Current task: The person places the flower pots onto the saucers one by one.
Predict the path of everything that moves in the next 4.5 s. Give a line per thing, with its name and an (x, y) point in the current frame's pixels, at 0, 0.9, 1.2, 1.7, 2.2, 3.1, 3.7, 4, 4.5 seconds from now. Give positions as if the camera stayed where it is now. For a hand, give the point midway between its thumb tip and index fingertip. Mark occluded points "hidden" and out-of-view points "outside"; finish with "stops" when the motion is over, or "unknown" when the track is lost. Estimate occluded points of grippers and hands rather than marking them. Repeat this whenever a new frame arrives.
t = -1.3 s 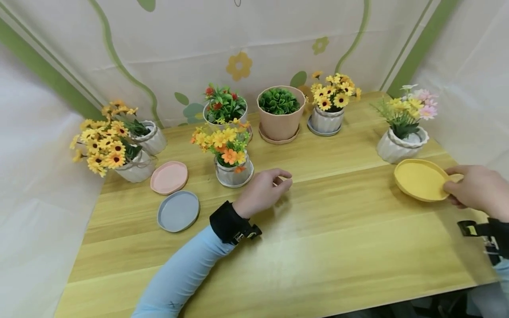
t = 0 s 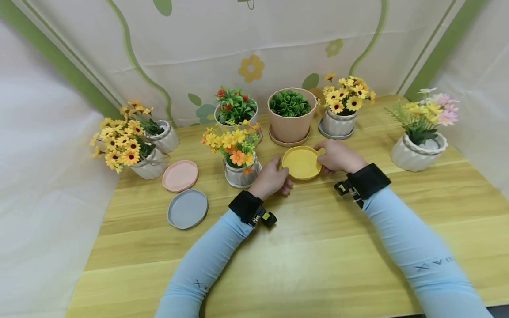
yellow saucer: (301, 163) (293, 166) (286, 169) stops
white pot with pink and yellow flowers: (421, 135) (421, 135) (421, 135) (421, 135) (421, 135) (417, 133) (383, 120) (343, 127) (300, 142)
right hand: (319, 154) (312, 154) (337, 130) (455, 119) (449, 142) (444, 137) (405, 122) (365, 128) (320, 141)

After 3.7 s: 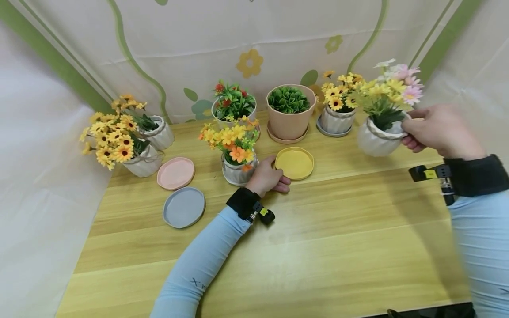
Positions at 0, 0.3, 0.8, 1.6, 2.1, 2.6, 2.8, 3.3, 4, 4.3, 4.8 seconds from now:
white pot with pink and yellow flowers: (385, 117) (344, 124) (301, 139) (292, 143) stops
blue-gray saucer: (184, 208) (184, 208) (184, 208) (184, 208) (184, 208) (184, 208) (184, 208) (184, 206) (216, 211) (274, 197) (345, 177)
left hand: (280, 163) (281, 163) (281, 163) (280, 162) (280, 163) (275, 174) (258, 188) (164, 199) (198, 205) (253, 192) (324, 173)
right hand: (405, 119) (365, 125) (320, 138) (307, 143) (308, 142) (312, 139) (312, 139) (318, 135) (333, 135) (348, 138) (369, 136)

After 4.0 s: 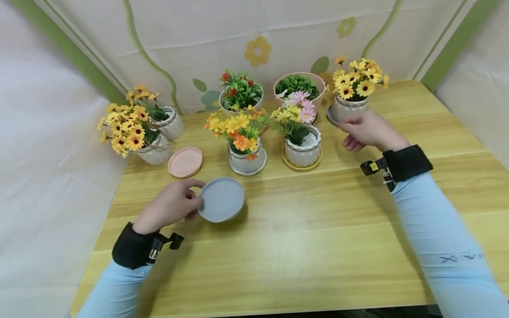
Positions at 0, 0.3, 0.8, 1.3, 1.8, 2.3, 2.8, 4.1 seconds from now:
blue-gray saucer: (221, 200) (277, 188) (352, 169) (368, 150) (360, 144) (358, 147) (360, 144) (360, 144)
left hand: (204, 194) (257, 182) (330, 165) (349, 149) (344, 143) (342, 146) (337, 165) (134, 147)
right hand: (341, 126) (357, 129) (380, 127) (386, 130) (380, 134) stops

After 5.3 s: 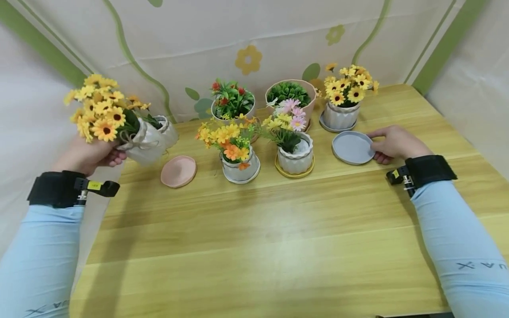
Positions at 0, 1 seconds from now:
white pot with dense yellow daisies and twine: (123, 126) (255, 65)
left hand: (125, 138) (243, 79)

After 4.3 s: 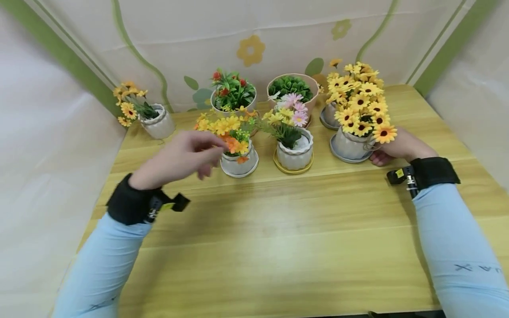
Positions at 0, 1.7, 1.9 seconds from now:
left hand: (225, 151) (169, 166) (169, 167)
right hand: (370, 146) (412, 101) (367, 62)

